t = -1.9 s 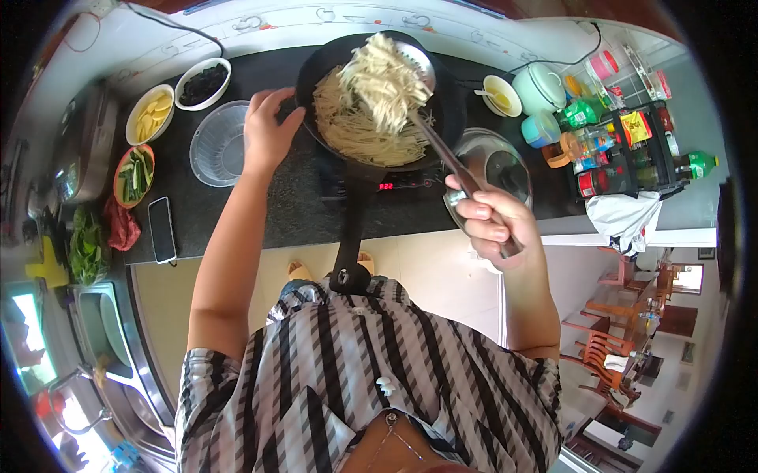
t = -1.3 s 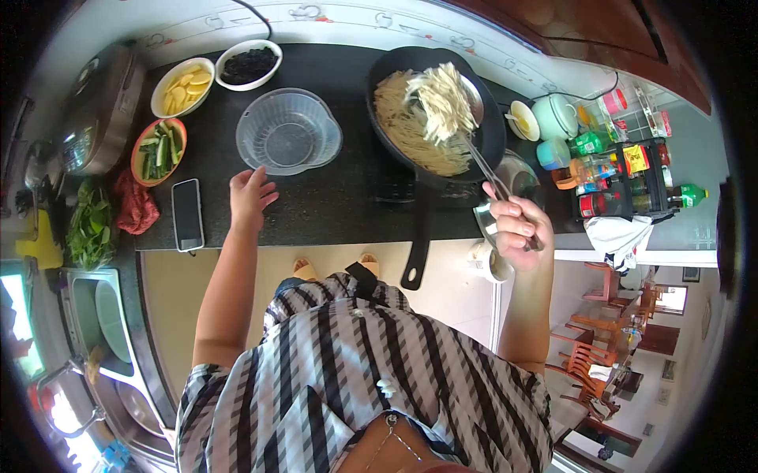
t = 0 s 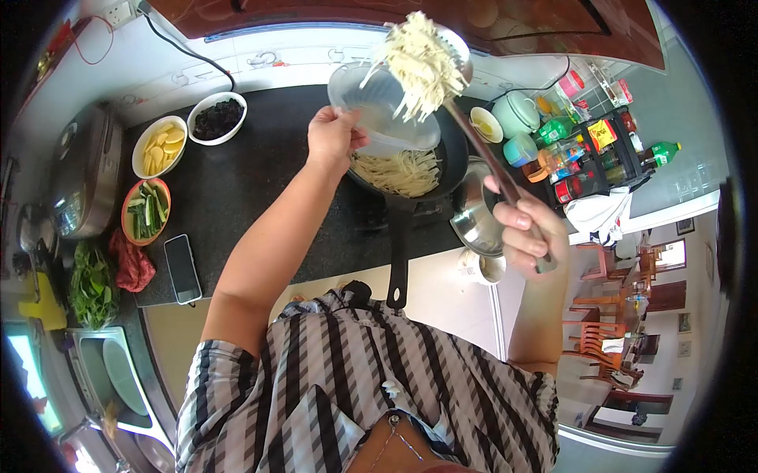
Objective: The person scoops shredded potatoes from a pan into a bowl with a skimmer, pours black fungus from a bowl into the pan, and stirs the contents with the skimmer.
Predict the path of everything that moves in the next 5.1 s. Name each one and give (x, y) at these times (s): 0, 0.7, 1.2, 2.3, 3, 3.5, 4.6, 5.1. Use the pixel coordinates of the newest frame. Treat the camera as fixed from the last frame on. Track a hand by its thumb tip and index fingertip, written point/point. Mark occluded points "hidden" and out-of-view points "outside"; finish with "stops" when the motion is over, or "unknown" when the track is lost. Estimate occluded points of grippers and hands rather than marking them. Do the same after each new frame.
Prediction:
metal skimmer with long handle: (450, 104) (447, 113) (461, 128) (454, 157) (385, 189) (404, 160) (436, 162) (448, 155)
clear plastic strainer bowl: (381, 109) (383, 114) (274, 144) (275, 197) (277, 199) (271, 174) (313, 129) (318, 124)
pale shredded potatoes: (419, 65) (378, 125) (273, 156) (274, 209) (276, 211) (271, 188) (304, 141) (308, 136)
left hand: (358, 109)/(352, 115) (348, 124)/(340, 129) (241, 176)/(236, 184) (249, 226)/(245, 232) (253, 228)/(248, 234) (241, 210)/(235, 218) (278, 151)/(271, 159) (285, 144)/(278, 150)
right hand: (524, 200)/(493, 180) (476, 240)/(482, 204) (480, 196)/(477, 191) (483, 222)/(479, 215) (438, 216)/(411, 213) (466, 207)/(439, 199) (491, 212)/(468, 204) (501, 209)/(476, 199)

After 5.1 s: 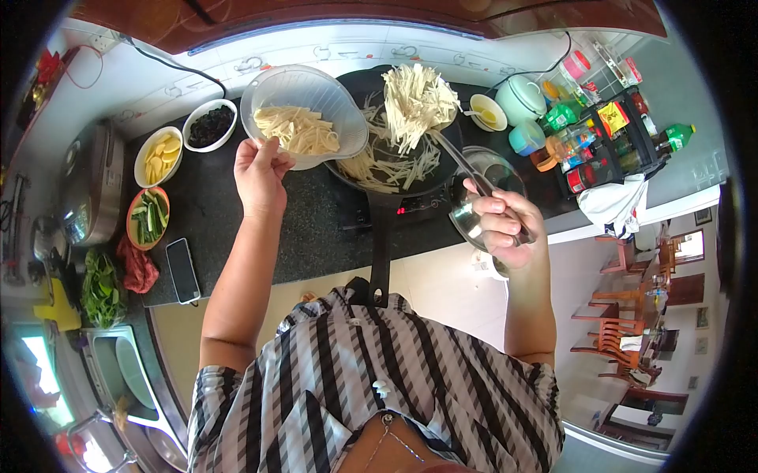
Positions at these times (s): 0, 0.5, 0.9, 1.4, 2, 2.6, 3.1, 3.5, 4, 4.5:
metal skimmer with long handle: (438, 137) (462, 98) (451, 100) (437, 123) (462, 99) (453, 140) (398, 182) (393, 159) (415, 128) (417, 144)
clear plastic strainer bowl: (303, 116) (331, 116) (379, 126) (372, 118) (340, 114) (256, 165) (267, 166) (262, 161) (276, 141) (284, 141)
pale shredded potatoes: (296, 129) (324, 127) (378, 134) (374, 121) (341, 123) (257, 173) (268, 174) (263, 169) (276, 150) (284, 149)
left hand: (273, 138)/(267, 145) (307, 124)/(302, 129) (352, 125)/(343, 128) (340, 122)/(333, 128) (301, 133)/(293, 138) (227, 200)/(224, 206) (236, 199)/(231, 205) (231, 194)/(227, 201) (238, 177)/(234, 184) (246, 171)/(242, 178)
right hand: (500, 192)/(472, 182) (537, 163)/(501, 150) (530, 202)/(495, 177) (467, 253)/(466, 218) (488, 216)/(482, 187) (474, 206)/(470, 199) (454, 216)/(435, 215) (468, 204)/(440, 199) (483, 184)/(451, 176) (475, 192)/(447, 185)

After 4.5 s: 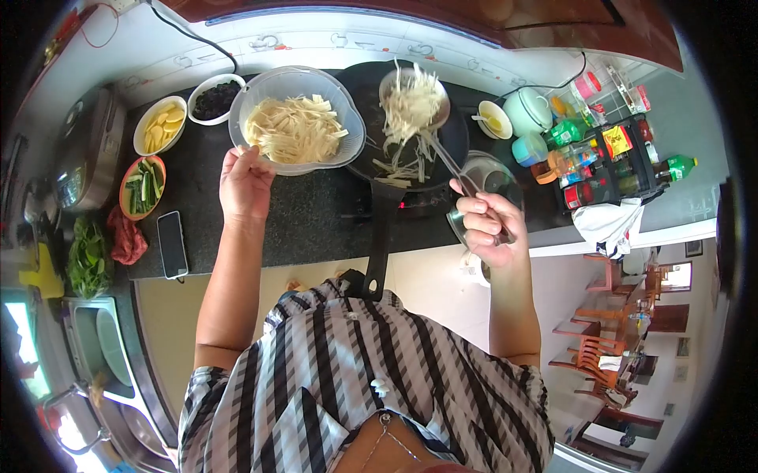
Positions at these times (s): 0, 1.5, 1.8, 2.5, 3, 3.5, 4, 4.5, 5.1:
metal skimmer with long handle: (434, 140) (446, 92) (476, 112) (429, 116) (444, 111) (409, 145) (380, 160) (419, 128) (414, 173)
clear plastic strainer bowl: (296, 121) (365, 103) (327, 97) (272, 120) (268, 130) (264, 137) (266, 142) stops
pale shredded potatoes: (295, 129) (360, 110) (326, 104) (272, 127) (269, 137) (265, 144) (267, 148) stops
left hand: (252, 147)/(247, 153) (325, 115)/(318, 118) (284, 118)/(276, 123) (231, 151)/(227, 157) (230, 161)/(226, 161) (228, 168)/(223, 174) (231, 170)/(227, 176) stops
right hand: (485, 194)/(460, 184) (466, 244)/(479, 207) (491, 199)/(486, 181) (434, 183)/(432, 175) (453, 187)/(450, 168) (443, 192)/(431, 185) (436, 197)/(414, 194) (482, 188)/(454, 177) (467, 228)/(452, 222)

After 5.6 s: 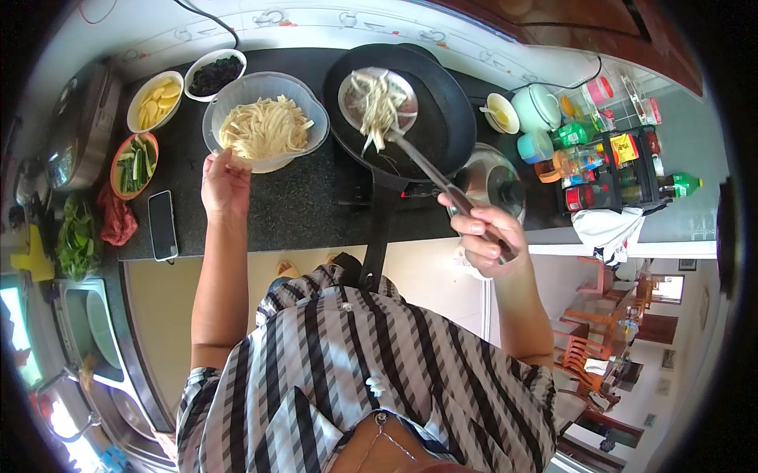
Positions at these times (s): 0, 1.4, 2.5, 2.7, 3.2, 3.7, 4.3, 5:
metal skimmer with long handle: (400, 141) (417, 131) (356, 85) (340, 111) (319, 139) (326, 124) (341, 111) (353, 103)
clear plastic strainer bowl: (265, 122) (272, 129) (274, 113) (276, 112) (262, 117) (251, 127) (272, 133) (275, 135)
pale shredded potatoes: (264, 128) (269, 137) (265, 124) (270, 123) (252, 123) (246, 139) (261, 136) (274, 136)
left hand: (226, 149)/(222, 153) (232, 157)/(226, 163) (235, 142)/(229, 146) (235, 141)/(230, 144) (223, 150)/(218, 154) (218, 163)/(214, 171) (237, 153)/(233, 155) (280, 108)/(277, 111)
right hand: (478, 211)/(447, 198) (476, 208)/(452, 189) (403, 241)/(407, 200) (409, 251)/(409, 208) (404, 257)/(396, 221) (404, 249)/(397, 213) (383, 265)/(386, 226) (395, 269)/(399, 224)

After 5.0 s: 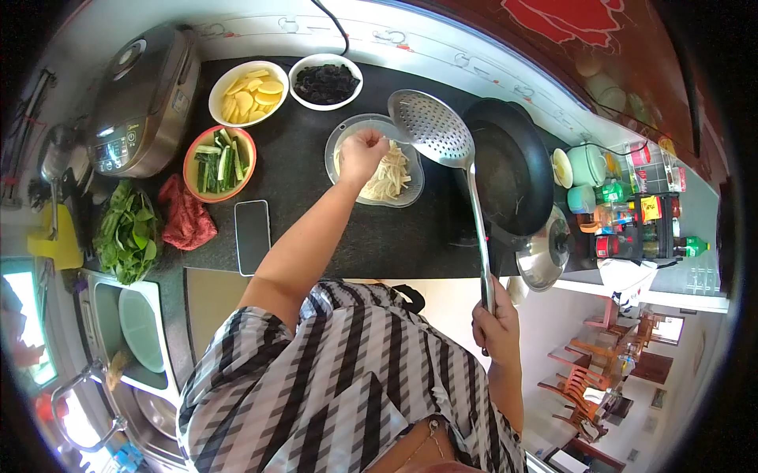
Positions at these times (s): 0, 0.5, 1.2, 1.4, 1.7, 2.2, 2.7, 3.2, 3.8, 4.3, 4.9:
metal skimmer with long handle: (467, 168) (505, 169) (562, 209) (567, 208) (568, 211) (566, 229) (545, 210) (552, 215) (544, 210) (570, 223) (599, 221)
white bowl: (326, 82) (324, 83) (338, 72) (374, 56) (487, 94) (541, 141) (514, 103) (538, 115) (509, 118) (506, 139) (518, 150)
black fungus pieces: (326, 84) (324, 86) (336, 75) (374, 57) (492, 97) (533, 187) (518, 190) (518, 190) (499, 184) (487, 180) (487, 180)
left hand: (388, 143)/(382, 143) (317, 112)/(302, 114) (322, 96)/(322, 93) (351, 78)/(353, 71) (452, 96)/(447, 66) (502, 130)/(527, 117) (474, 99)/(487, 67) (496, 109)/(511, 81) (486, 111)/(484, 86) (491, 132)/(491, 114) (498, 155)/(495, 138)
right hand: (480, 310)/(485, 274) (498, 310)/(506, 274) (533, 320)/(541, 293) (538, 314)/(546, 287) (543, 307)/(551, 280) (535, 321)/(545, 296) (535, 304)/(539, 279) (539, 307)/(543, 283) (547, 257)/(543, 253) (555, 283)/(554, 274) (577, 296)/(579, 273)

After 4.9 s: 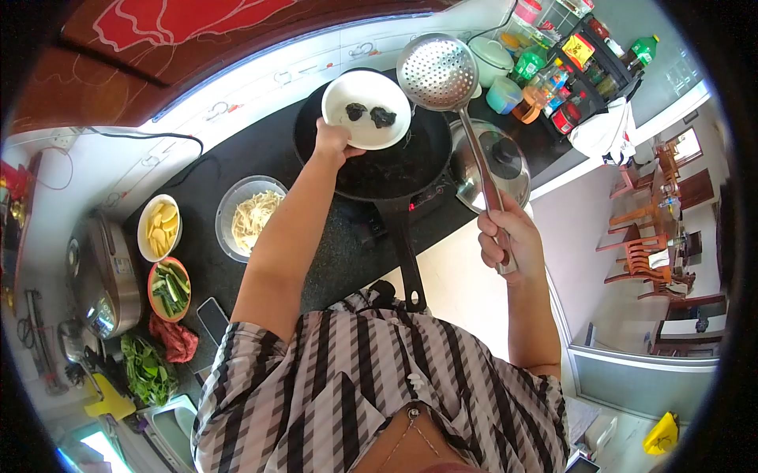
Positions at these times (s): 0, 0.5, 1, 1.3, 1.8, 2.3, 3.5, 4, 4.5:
metal skimmer with long handle: (462, 114) (462, 125) (379, 163) (397, 150) (405, 149) (423, 145) (401, 159) (382, 203) (438, 141)
clear plastic strainer bowl: (258, 219) (258, 219) (258, 219) (258, 219) (258, 219) (258, 219) (256, 229) (249, 235) (248, 234)
white bowl: (366, 110) (363, 91) (262, 94) (199, 140) (201, 179) (194, 192) stops
pale shredded potatoes: (255, 220) (255, 220) (255, 220) (255, 220) (255, 220) (255, 220) (250, 243) (250, 251) (252, 250)
left hand: (349, 131)/(341, 117) (330, 109)/(333, 80) (263, 117)/(242, 108) (211, 158)/(208, 146) (208, 199)/(210, 195) (203, 208)/(202, 209) (254, 261)/(247, 263) (250, 272)/(247, 265) (251, 271)/(252, 260)
right hand: (495, 213)/(484, 185) (480, 234)/(480, 201) (428, 236)/(419, 220) (435, 235)/(431, 217) (437, 235)/(435, 218) (444, 214)/(445, 202) (441, 242)/(441, 215) (444, 280)/(434, 258) (461, 259)/(468, 227)

